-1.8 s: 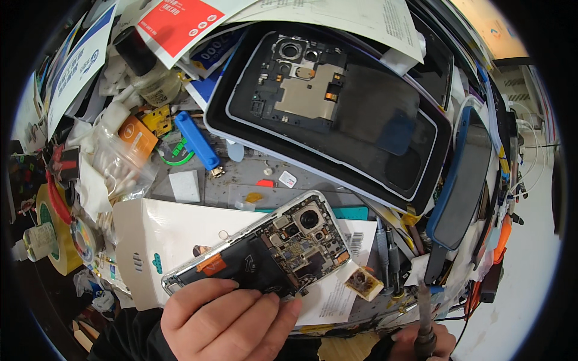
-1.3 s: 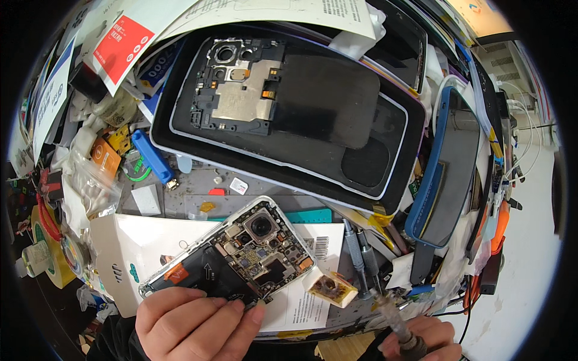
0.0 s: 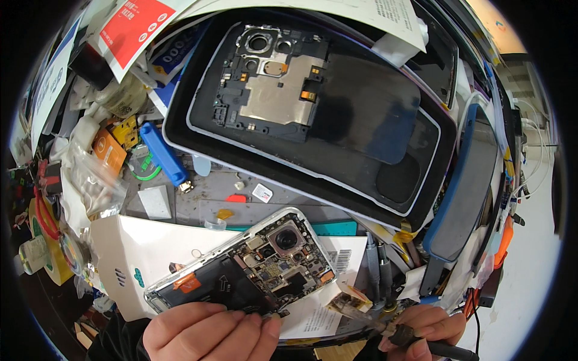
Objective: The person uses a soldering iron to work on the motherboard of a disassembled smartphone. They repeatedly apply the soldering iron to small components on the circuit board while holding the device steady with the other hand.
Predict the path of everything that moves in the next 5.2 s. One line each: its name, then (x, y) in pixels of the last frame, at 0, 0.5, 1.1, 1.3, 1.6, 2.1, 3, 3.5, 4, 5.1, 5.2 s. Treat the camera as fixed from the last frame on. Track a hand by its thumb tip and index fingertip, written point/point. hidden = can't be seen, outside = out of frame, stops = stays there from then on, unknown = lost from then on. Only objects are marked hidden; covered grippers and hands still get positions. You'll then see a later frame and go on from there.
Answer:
black-handled soldering iron: (402, 337) (376, 352) (367, 350) (366, 349) (368, 348) (365, 347) (361, 348) (356, 347) stops
left hand: (253, 335)/(274, 324) (249, 329)/(269, 323) (252, 327)/(269, 323) (251, 326)/(269, 324) (252, 325)/(269, 323) (254, 326)/(271, 322) stops
right hand: (410, 349)/(424, 332) outside/(398, 352) outside/(384, 351) outside/(384, 350) outside/(390, 349) outside/(388, 351) outside/(386, 353) outside/(380, 351) stops

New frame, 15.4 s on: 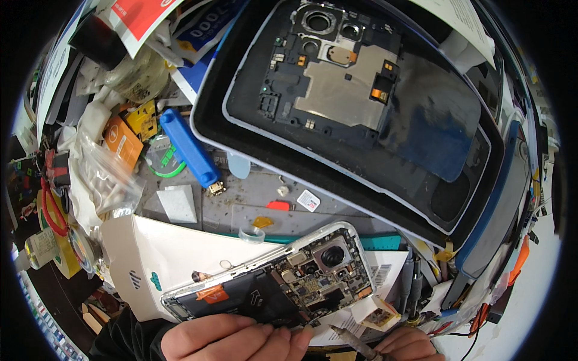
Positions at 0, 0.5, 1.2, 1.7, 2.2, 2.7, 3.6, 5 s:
opened smartphone with exposed motherboard: (274, 282) (276, 274) (279, 272) (275, 277) (292, 290) (291, 291) (285, 292) (285, 293)
black-handled soldering iron: (377, 357) outside outside outside outside outside outside outside
left hand: (283, 334)/(302, 338) (273, 336)/(292, 340) (269, 346)/(288, 343) (255, 356)/(227, 322) outside (292, 346)/(317, 330) stops

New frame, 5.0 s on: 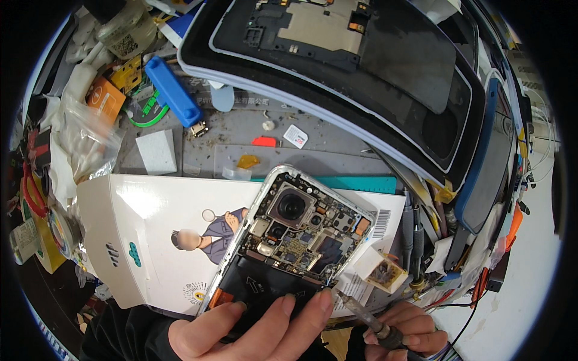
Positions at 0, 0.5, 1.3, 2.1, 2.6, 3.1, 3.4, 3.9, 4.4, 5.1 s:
opened smartphone with exposed motherboard: (277, 264) (276, 265) (280, 262) (289, 265) (280, 272) stops
black-handled soldering iron: (389, 337) (393, 339) (394, 336) (397, 342) (397, 341) (394, 340) (394, 322) hidden (548, 236) (539, 207)
left hand: (296, 320)/(316, 302) (289, 321)/(315, 305) (301, 347)/(311, 322) (249, 276)/(262, 272) (239, 342)/(238, 336) (212, 349)/(197, 332) (197, 342)/(188, 331) (195, 333)/(193, 337) (197, 322)/(194, 328) (191, 325)/(193, 331)
right hand: (391, 360)/(411, 339) outside/(412, 340) outside/(411, 341) outside/(412, 342) outside/(412, 342) (393, 356)/(405, 336) (399, 325)/(409, 322) (524, 297)/(532, 277) (537, 241)/(536, 227) (535, 215)/(529, 205)

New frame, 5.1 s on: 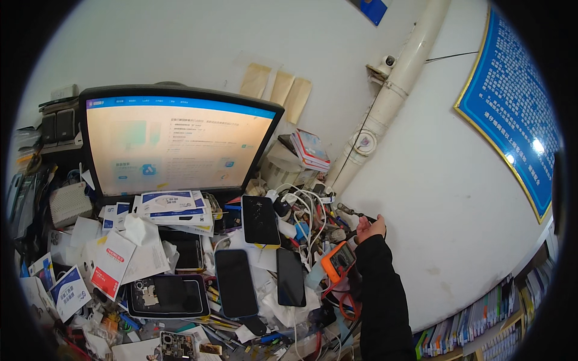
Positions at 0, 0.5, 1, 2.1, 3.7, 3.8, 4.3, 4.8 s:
black-handled soldering iron: (363, 217) (341, 221) stops
left hand: outside outside outside outside outside outside outside outside/(161, 358)
right hand: (380, 214)/(370, 217) (375, 203)/(365, 201) outside outside/(184, 359) outside outside outside outside

